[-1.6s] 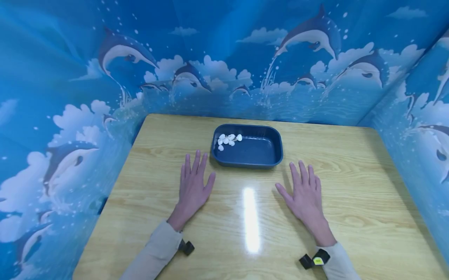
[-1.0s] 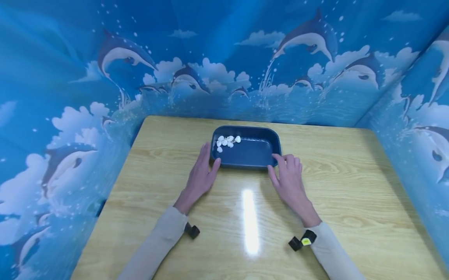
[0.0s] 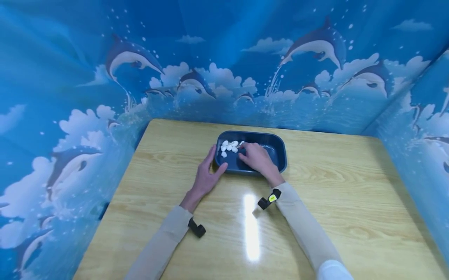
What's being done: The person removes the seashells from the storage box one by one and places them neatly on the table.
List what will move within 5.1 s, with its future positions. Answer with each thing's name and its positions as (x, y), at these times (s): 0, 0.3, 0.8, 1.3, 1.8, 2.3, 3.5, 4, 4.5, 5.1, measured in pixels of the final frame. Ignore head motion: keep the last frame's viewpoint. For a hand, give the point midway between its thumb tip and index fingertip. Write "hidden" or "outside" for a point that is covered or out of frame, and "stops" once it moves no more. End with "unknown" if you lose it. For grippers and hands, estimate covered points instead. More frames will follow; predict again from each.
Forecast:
white seashell: (234, 149) (234, 149) (233, 156) (235, 159) (236, 160) (236, 161) (237, 159) stops
right hand: (238, 151) (233, 150) (231, 157) (232, 160) (237, 160) stops

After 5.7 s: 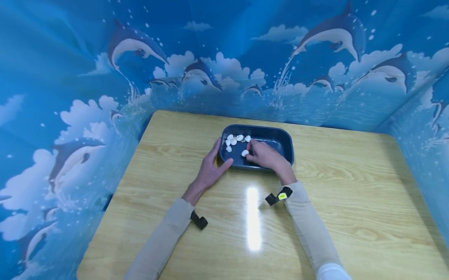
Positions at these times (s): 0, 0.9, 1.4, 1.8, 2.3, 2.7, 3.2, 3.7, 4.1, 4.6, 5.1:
white seashell: (245, 153) (237, 180) (231, 186) stops
right hand: (246, 153) (238, 180) (232, 186) (231, 185) (232, 185) (239, 180) (249, 163) (242, 155) (231, 149) (231, 152) (234, 155)

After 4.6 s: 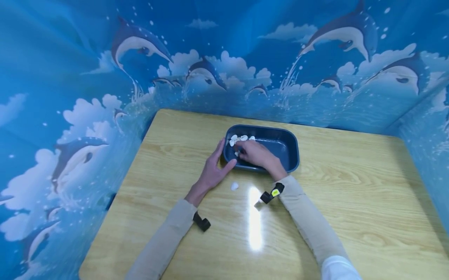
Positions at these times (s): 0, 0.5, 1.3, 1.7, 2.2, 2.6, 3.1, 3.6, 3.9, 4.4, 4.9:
white seashell: (236, 154) (239, 156) (240, 157) (240, 157) (242, 155) (246, 154) (251, 156) (251, 167) (251, 174) (245, 188) (244, 188)
right hand: (235, 153) (238, 155) (239, 156) (240, 158) (242, 155) (246, 155) (252, 158) (252, 168) (252, 175) (247, 189) (245, 189)

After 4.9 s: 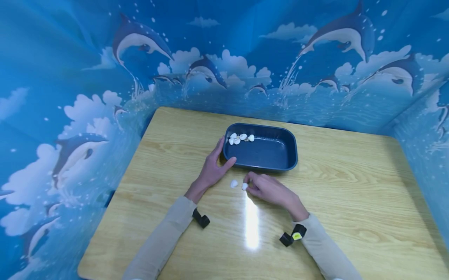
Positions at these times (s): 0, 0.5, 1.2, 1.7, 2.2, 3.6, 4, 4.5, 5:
white seashell: (234, 136) (234, 136) (234, 136) (234, 136) (234, 136) (234, 136) (234, 136) (232, 138) (232, 146)
right hand: (245, 187) (244, 186) (244, 186) (244, 186) (244, 186) (245, 153) (240, 138) (233, 138) (232, 145)

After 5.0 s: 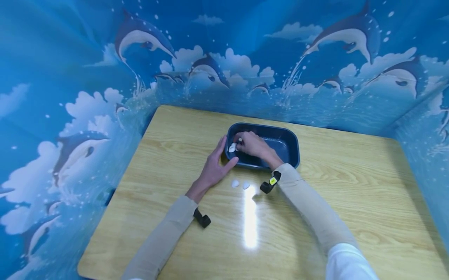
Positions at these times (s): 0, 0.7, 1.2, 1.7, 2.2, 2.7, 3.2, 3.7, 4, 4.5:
right hand: (234, 144) (232, 148) (235, 148) (233, 149) (234, 147) (236, 147) (241, 147) (246, 148) (239, 145) (237, 148)

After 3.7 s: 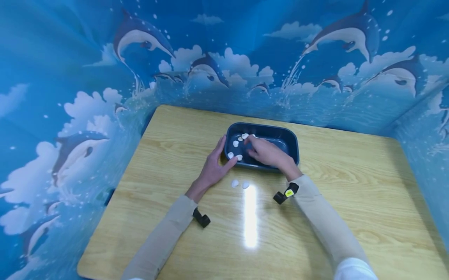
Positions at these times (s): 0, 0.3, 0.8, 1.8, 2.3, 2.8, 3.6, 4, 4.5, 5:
white seashell: (236, 144) (236, 144) (237, 148) (238, 148) (243, 148) (252, 150) (259, 174) (255, 186) stops
right hand: (245, 147) (238, 144) (237, 148) (238, 147) (244, 147) (253, 150) (259, 174) (256, 186) (256, 186) (254, 182)

